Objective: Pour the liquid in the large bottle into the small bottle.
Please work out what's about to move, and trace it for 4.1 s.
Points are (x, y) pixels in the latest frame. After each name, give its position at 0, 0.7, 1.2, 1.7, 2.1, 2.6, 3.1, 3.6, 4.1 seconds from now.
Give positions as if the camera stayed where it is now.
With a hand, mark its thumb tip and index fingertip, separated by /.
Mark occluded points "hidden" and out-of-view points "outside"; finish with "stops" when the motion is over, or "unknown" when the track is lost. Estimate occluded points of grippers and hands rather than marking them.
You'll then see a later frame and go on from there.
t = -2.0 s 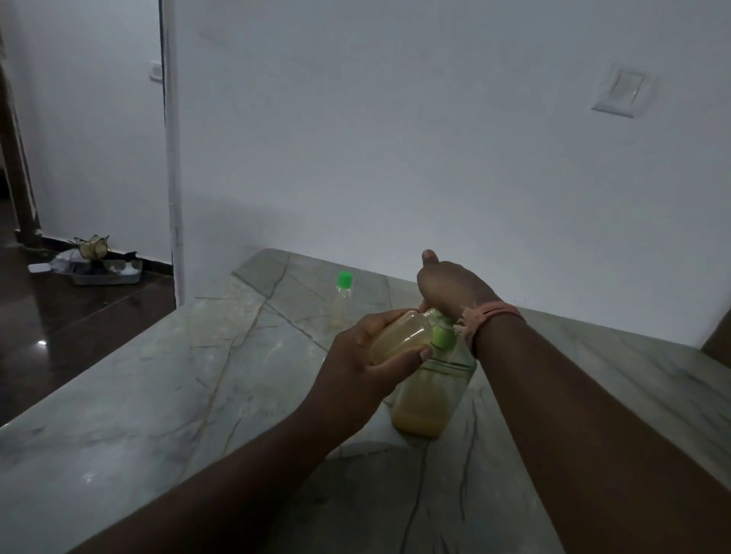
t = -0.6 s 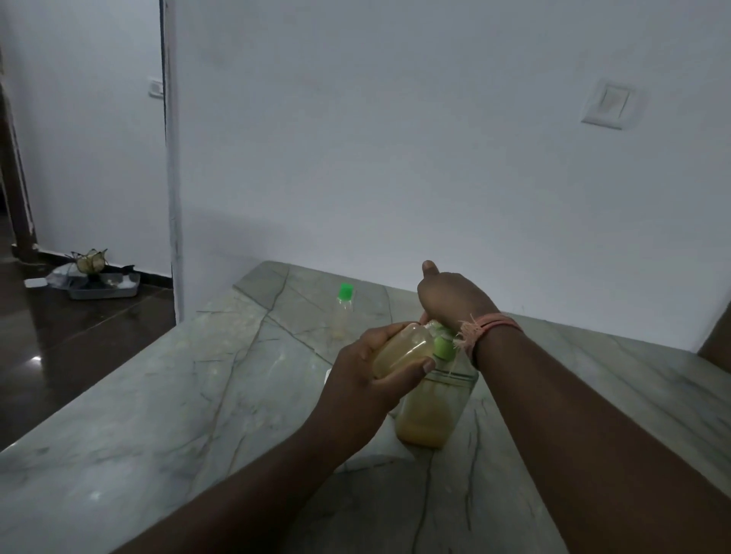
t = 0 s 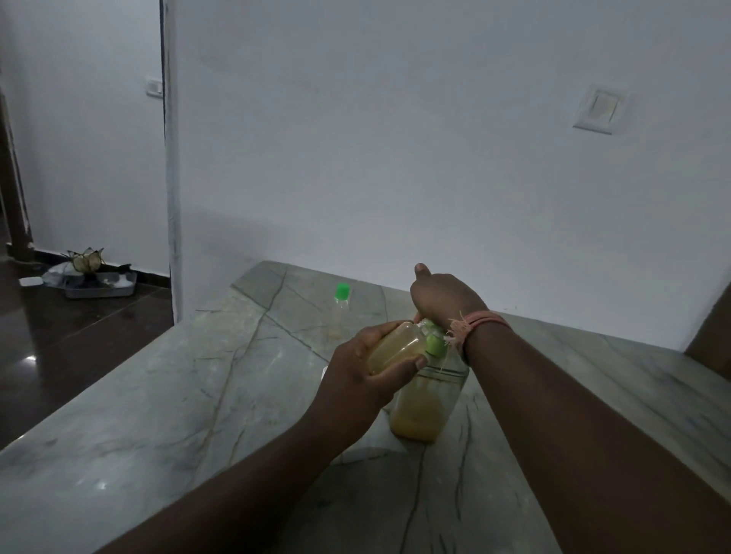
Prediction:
right hand: (425, 282)/(415, 271) (428, 280)/(421, 263) (443, 286)/(440, 304) (430, 287)/(425, 288) (431, 292)/(420, 281) (425, 285)/(420, 294) (425, 287)/(416, 287) (428, 292)/(414, 283) (427, 294)/(416, 287)

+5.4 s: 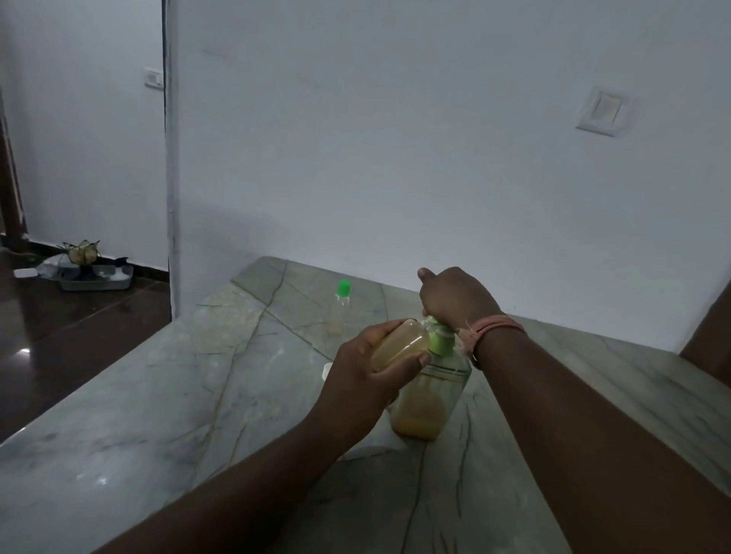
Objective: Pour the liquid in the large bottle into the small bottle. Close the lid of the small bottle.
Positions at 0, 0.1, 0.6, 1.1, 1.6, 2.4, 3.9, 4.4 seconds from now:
small clear bottle of yellow liquid: (399, 346) (397, 346) (393, 342) (309, 305) (307, 309) (324, 315) (334, 320) (334, 321)
small white cap: (326, 370) (326, 370) (326, 370) (326, 370) (336, 342) (354, 296) (344, 287) (346, 289)
left hand: (421, 356)/(408, 322) (419, 356)/(409, 324) (413, 349)/(401, 315) (326, 308)/(312, 284) (321, 312)/(310, 290) (332, 317)/(329, 299) (343, 315)/(346, 298) (343, 313)/(347, 297)
right hand: (426, 284)/(415, 289) (424, 282)/(422, 292) (433, 229)/(427, 266) (351, 308)/(348, 310) (327, 355)/(335, 356) (353, 297)/(363, 277) (346, 288)/(364, 290) (341, 271)/(370, 287)

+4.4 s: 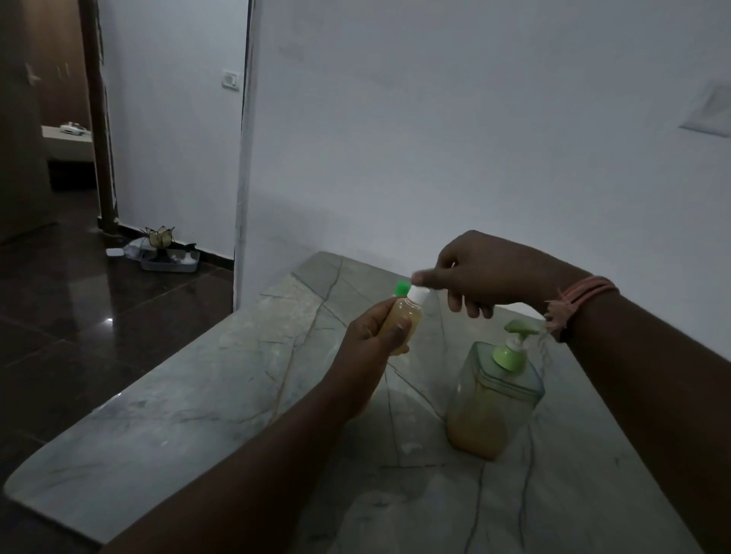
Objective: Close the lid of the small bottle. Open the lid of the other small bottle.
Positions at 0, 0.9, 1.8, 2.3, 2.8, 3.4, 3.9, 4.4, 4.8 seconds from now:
small clear bottle of yellow liquid: (401, 324) (396, 334) (394, 340) (396, 335) (426, 312) (434, 326) stops
small white cap: (418, 294) hidden hidden hidden hidden (443, 301) stops
small clear rounded bottle: (397, 310) (397, 310) (397, 310) (397, 310) (397, 310) (397, 310) (397, 310) (385, 309) (375, 307)
small green cap: (402, 289) (402, 289) (402, 289) (402, 289) (402, 289) (402, 289) (402, 289) (395, 284) (388, 279)
left hand: (408, 316)/(411, 300) (375, 294)/(425, 329) (368, 296)/(400, 333) (369, 294)/(413, 327) (371, 300)/(407, 310) (372, 299)/(404, 310) (374, 299)/(402, 310) (365, 318)/(375, 306) (392, 313)/(366, 288)
right hand: (411, 274)/(438, 292) (383, 280)/(421, 298) (394, 270)/(423, 315) (378, 278)/(406, 305) (425, 281)/(439, 281) (435, 308)/(442, 305) (436, 264)/(443, 265) (385, 284)/(391, 285) (377, 259)/(398, 276)

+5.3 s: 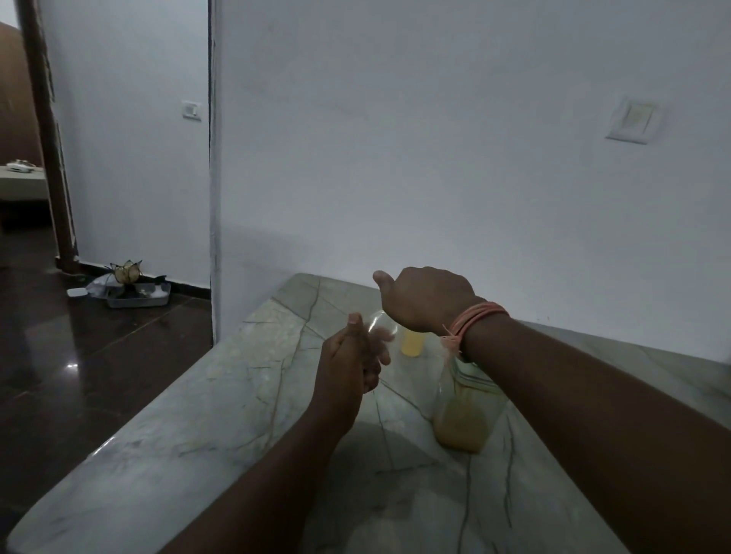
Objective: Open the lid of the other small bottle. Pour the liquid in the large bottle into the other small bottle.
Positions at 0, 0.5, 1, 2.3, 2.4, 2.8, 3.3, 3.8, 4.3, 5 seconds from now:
small clear rounded bottle: (378, 335) (367, 349) (362, 345) (348, 319) (351, 318) (356, 314) (423, 343) (439, 352) (443, 352) (436, 355)
small green cap: (370, 300) (375, 306) (380, 313) (370, 366) stops
left hand: (357, 315)/(390, 336) (365, 327)/(390, 359) (348, 324)/(379, 354) (340, 319)/(349, 321) (344, 320)/(355, 321) (349, 317)/(360, 321) (424, 342)/(429, 343) (452, 358)/(447, 354) (459, 362)/(450, 354) (452, 357)/(452, 351)
right hand: (380, 268)/(402, 294) (349, 298)/(396, 313) (371, 321)/(376, 315) (367, 367)/(371, 357) (367, 369)/(370, 360) (373, 346)/(379, 338) (479, 263)/(476, 291) (471, 288)/(456, 317) (475, 305)/(462, 312) (470, 307)/(462, 310)

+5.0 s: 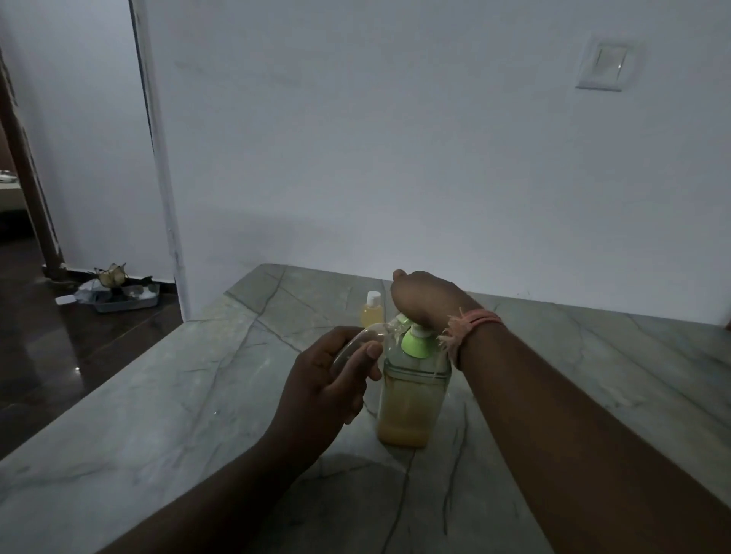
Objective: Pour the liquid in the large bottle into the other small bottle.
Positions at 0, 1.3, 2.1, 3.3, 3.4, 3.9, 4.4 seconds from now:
left hand: (372, 348)/(379, 340) (363, 338)/(377, 334) (359, 337)/(379, 337) (348, 332)/(373, 332) stops
right hand: (406, 288)/(404, 292) (417, 291)/(413, 291) (413, 290)/(405, 293) (418, 279)/(415, 286) (422, 292)/(421, 287) (415, 288)/(404, 268) (420, 291)/(415, 278)

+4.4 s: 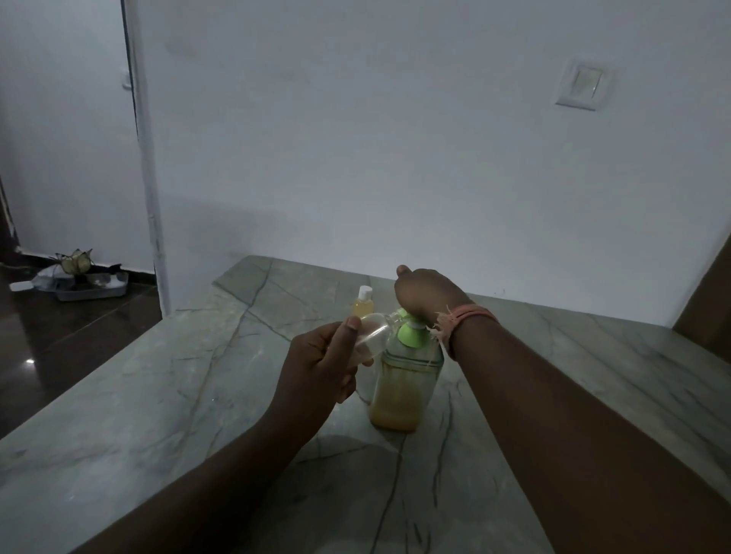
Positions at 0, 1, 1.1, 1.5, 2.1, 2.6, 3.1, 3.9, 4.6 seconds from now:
right hand: (414, 286)/(408, 274) (402, 269)/(405, 288) (409, 275)/(400, 278) (412, 276)/(405, 281) (418, 289)/(406, 294) (412, 285)/(409, 302) (400, 278)/(404, 299) (401, 274)/(401, 295) (408, 278)/(403, 290)

